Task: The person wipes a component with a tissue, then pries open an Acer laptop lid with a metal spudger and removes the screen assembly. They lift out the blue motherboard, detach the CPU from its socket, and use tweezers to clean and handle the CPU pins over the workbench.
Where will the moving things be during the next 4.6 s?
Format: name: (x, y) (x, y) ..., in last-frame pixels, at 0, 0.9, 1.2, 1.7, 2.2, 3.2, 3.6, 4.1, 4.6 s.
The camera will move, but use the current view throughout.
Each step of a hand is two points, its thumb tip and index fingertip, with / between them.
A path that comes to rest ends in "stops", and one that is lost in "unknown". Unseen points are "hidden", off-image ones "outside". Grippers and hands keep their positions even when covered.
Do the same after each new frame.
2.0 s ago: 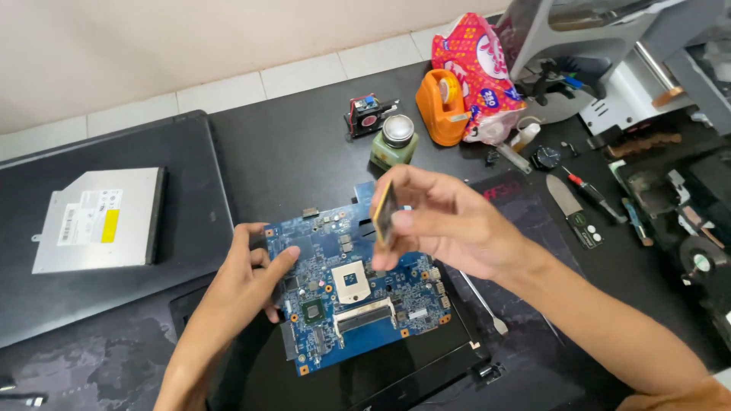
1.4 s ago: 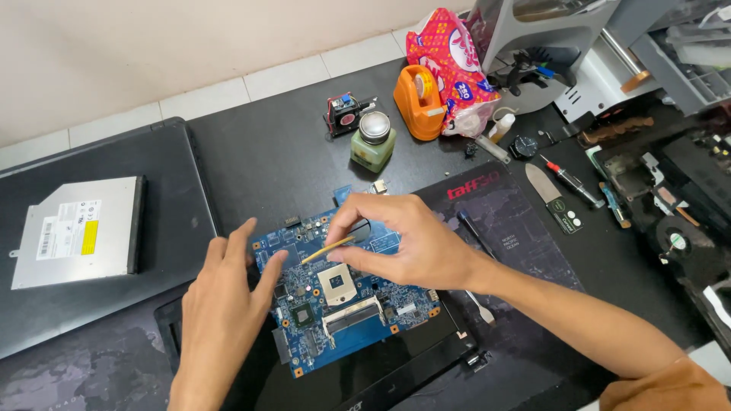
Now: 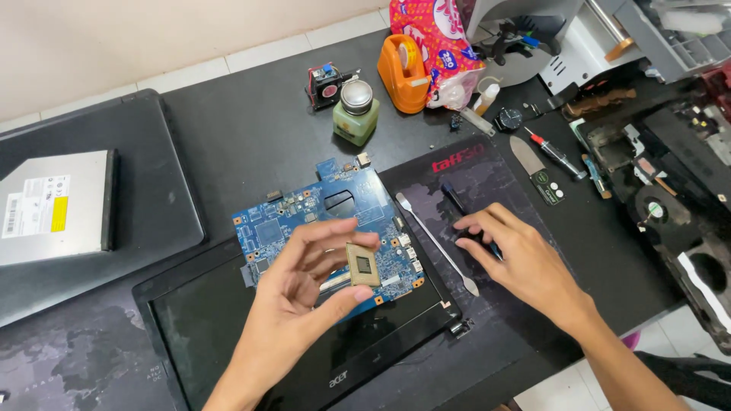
square gold-pinned CPU: (363, 265) (27, 365) outside outside outside outside outside outside outside
metal tweezers: hidden outside outside outside (149, 280) (250, 358) (180, 392) (184, 397) (311, 365)
left hand: (367, 296)/(356, 226) (36, 388)/(19, 310) outside unknown
right hand: (460, 245)/(460, 226) (301, 278)/(292, 265) outside outside (272, 243)/(273, 213) (343, 280)/(309, 307) (319, 273)/(277, 312) (325, 269)/(276, 316) (359, 296)/(340, 327)

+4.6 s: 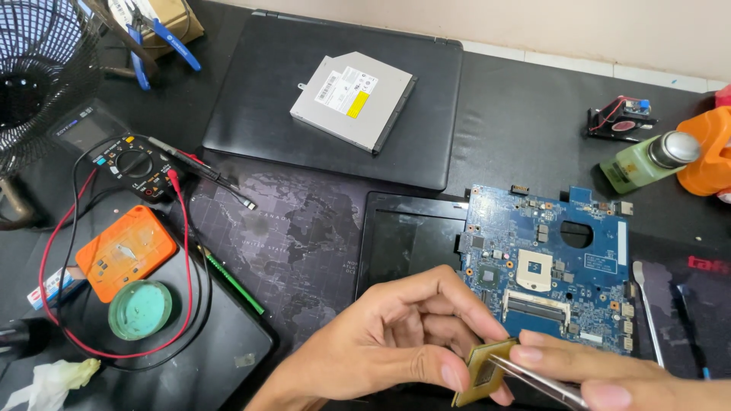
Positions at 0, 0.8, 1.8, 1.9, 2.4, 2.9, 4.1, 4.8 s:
square gold-pinned CPU: (483, 372) (485, 378) (481, 380) (481, 380) (483, 380) (485, 381) (464, 345) (474, 338)
metal tweezers: (565, 395) (627, 383) (617, 379) (616, 377) (621, 379) (625, 383) (660, 249) (654, 293)
left hand: (465, 369)/(481, 340) (467, 376)/(496, 357) (466, 375)/(495, 356) (466, 374)/(499, 355) (467, 376)/(501, 355) (468, 376)/(500, 358) (443, 324)/(487, 311) (461, 327)/(497, 270)
right hand: (593, 356)/(535, 364) (613, 353)/(550, 370) (703, 325)/(588, 334) (705, 324)/(592, 335) (717, 334)/(606, 352) (706, 331)/(598, 350) (622, 248)/(645, 217) (588, 281)/(660, 263)

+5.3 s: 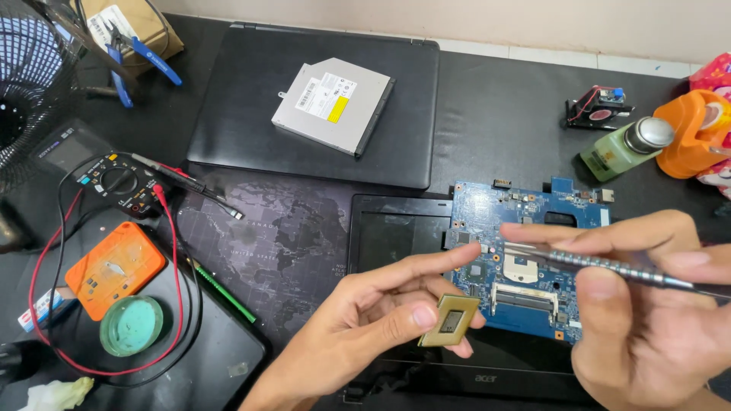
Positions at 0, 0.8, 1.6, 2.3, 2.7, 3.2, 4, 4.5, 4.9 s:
square gold-pinned CPU: (451, 321) (453, 324) (465, 340) (467, 348) (468, 354) (465, 356) (461, 360) stops
metal tweezers: (626, 272) (629, 319) (587, 376) (581, 381) (582, 387) (581, 387) (586, 384) (608, 375) (620, 361)
left hand: (432, 308)/(470, 250) (430, 305)/(472, 244) (437, 338)/(485, 261) (441, 350)/(490, 268) (438, 354)/(491, 274) (435, 356)/(489, 274) (436, 364)/(485, 272) stops
right hand: (586, 264)/(613, 239) (633, 310)/(616, 293) (571, 340)/(522, 320) (569, 340)/(515, 324) (569, 341)/(521, 330) (567, 337)/(515, 333) (575, 345)/(525, 342) (580, 339)/(517, 336) (588, 335)/(546, 331)

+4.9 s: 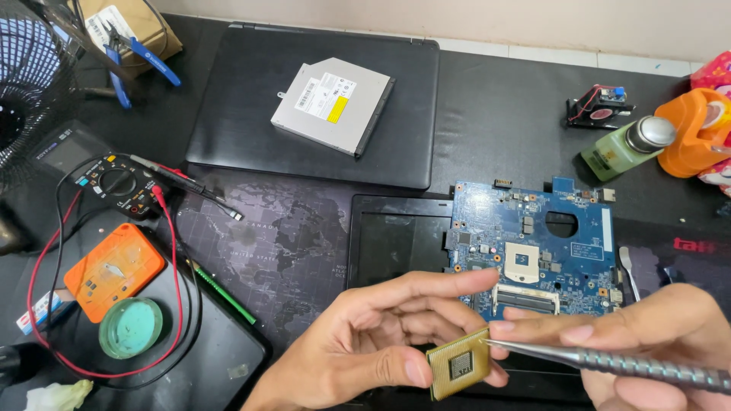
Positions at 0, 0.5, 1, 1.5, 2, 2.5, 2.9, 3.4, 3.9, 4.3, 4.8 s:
square gold-pinned CPU: (459, 364) (459, 362) (447, 335) (452, 342) (449, 342) (463, 339) (457, 325) (457, 342) (462, 348) (467, 352) (471, 347)
metal tweezers: (623, 363) (626, 356) (614, 267) (614, 269) (633, 251) (621, 296) (642, 307) (647, 254) (619, 335) (606, 372) (616, 312)
left hand: (434, 369)/(487, 275) (424, 362)/(483, 274) (401, 323)/(478, 270) (410, 332)/(481, 275) (413, 337)/(475, 273) (436, 334)/(480, 262) (436, 324)/(468, 243) (434, 342)/(479, 264) (436, 346)/(485, 267) (444, 357)/(492, 283) (454, 361)/(483, 259)
right hand: (591, 337)/(548, 332) (600, 340)/(562, 312) (610, 290)/(595, 274) (601, 287)/(591, 275) (631, 260)/(620, 264) (579, 276)/(629, 266) (620, 309)/(658, 297) (632, 256)/(659, 248) (601, 359)/(631, 314) (579, 376)/(621, 352) (570, 286)/(605, 273)

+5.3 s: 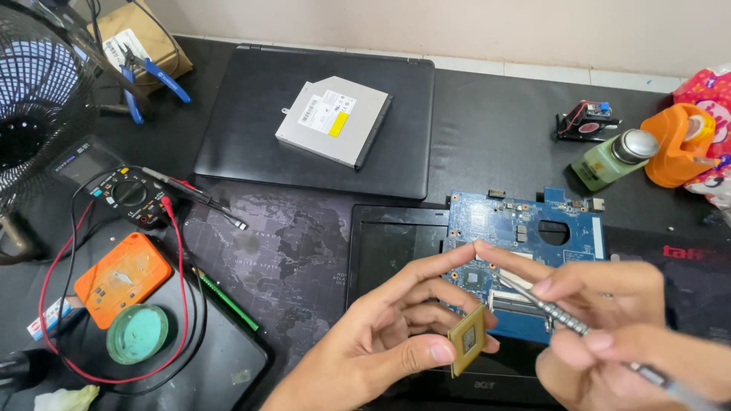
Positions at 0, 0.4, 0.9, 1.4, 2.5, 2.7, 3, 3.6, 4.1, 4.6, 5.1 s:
square gold-pinned CPU: (468, 339) (470, 355) (449, 333) (456, 349) (418, 293) (410, 293) (396, 281) (392, 272) (393, 272) (397, 277) (449, 314)
metal tweezers: (588, 331) (637, 249) (647, 263) (561, 244) (585, 268) (583, 271) (591, 297) (620, 250) (591, 317) (632, 214) (520, 365)
left hand: (452, 348)/(471, 253) (447, 351)/(483, 264) (429, 321)/(469, 256) (430, 334)/(489, 288) (415, 287)/(435, 290) (451, 320)/(455, 302) (441, 308)/(438, 304) (449, 316)/(439, 319) (448, 324)/(444, 310) (442, 307)/(433, 300) (446, 319)/(437, 243)
right hand: (554, 343)/(559, 306) (636, 251)/(652, 242) (654, 256)/(652, 250) (500, 282)/(497, 274) (619, 253)/(573, 292) (600, 264)/(557, 293) (575, 295)/(532, 309) (656, 237)/(608, 272) (587, 318)/(557, 305) (687, 207)/(639, 242) (535, 380)/(553, 357)

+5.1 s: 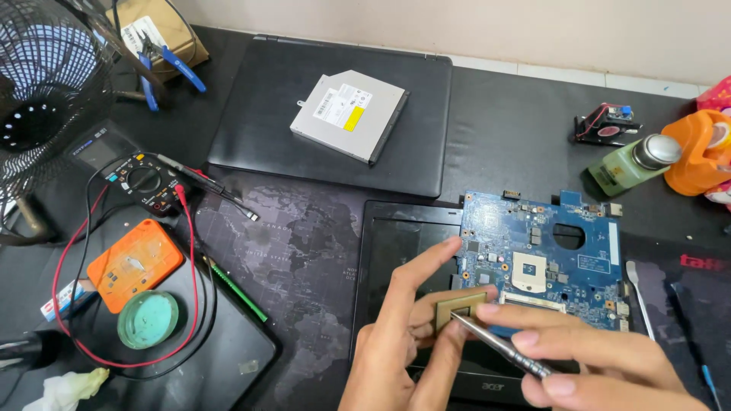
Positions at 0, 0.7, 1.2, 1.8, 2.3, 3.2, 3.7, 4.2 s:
square gold-pinned CPU: (460, 313) (463, 313) (467, 317) (465, 319) (451, 319) (467, 322) (494, 320) (488, 338)
metal tweezers: (531, 366) (538, 372) (540, 377) (542, 380) (592, 357) (545, 287) (564, 261) (578, 267)
left hand: (457, 317)/(451, 240) (463, 332)/(442, 238) (460, 333)/(447, 241) (458, 330)/(444, 241) (477, 335)/(481, 309) (451, 308)/(463, 317) (404, 258)/(413, 258) (460, 338)/(501, 283)
right hand: (546, 382)/(566, 360) (565, 387)/(532, 352) (565, 389)/(532, 354) (563, 398)/(534, 360) (568, 353)/(595, 342) (499, 316)/(490, 291) (523, 298)/(523, 295) (519, 313)/(516, 304)

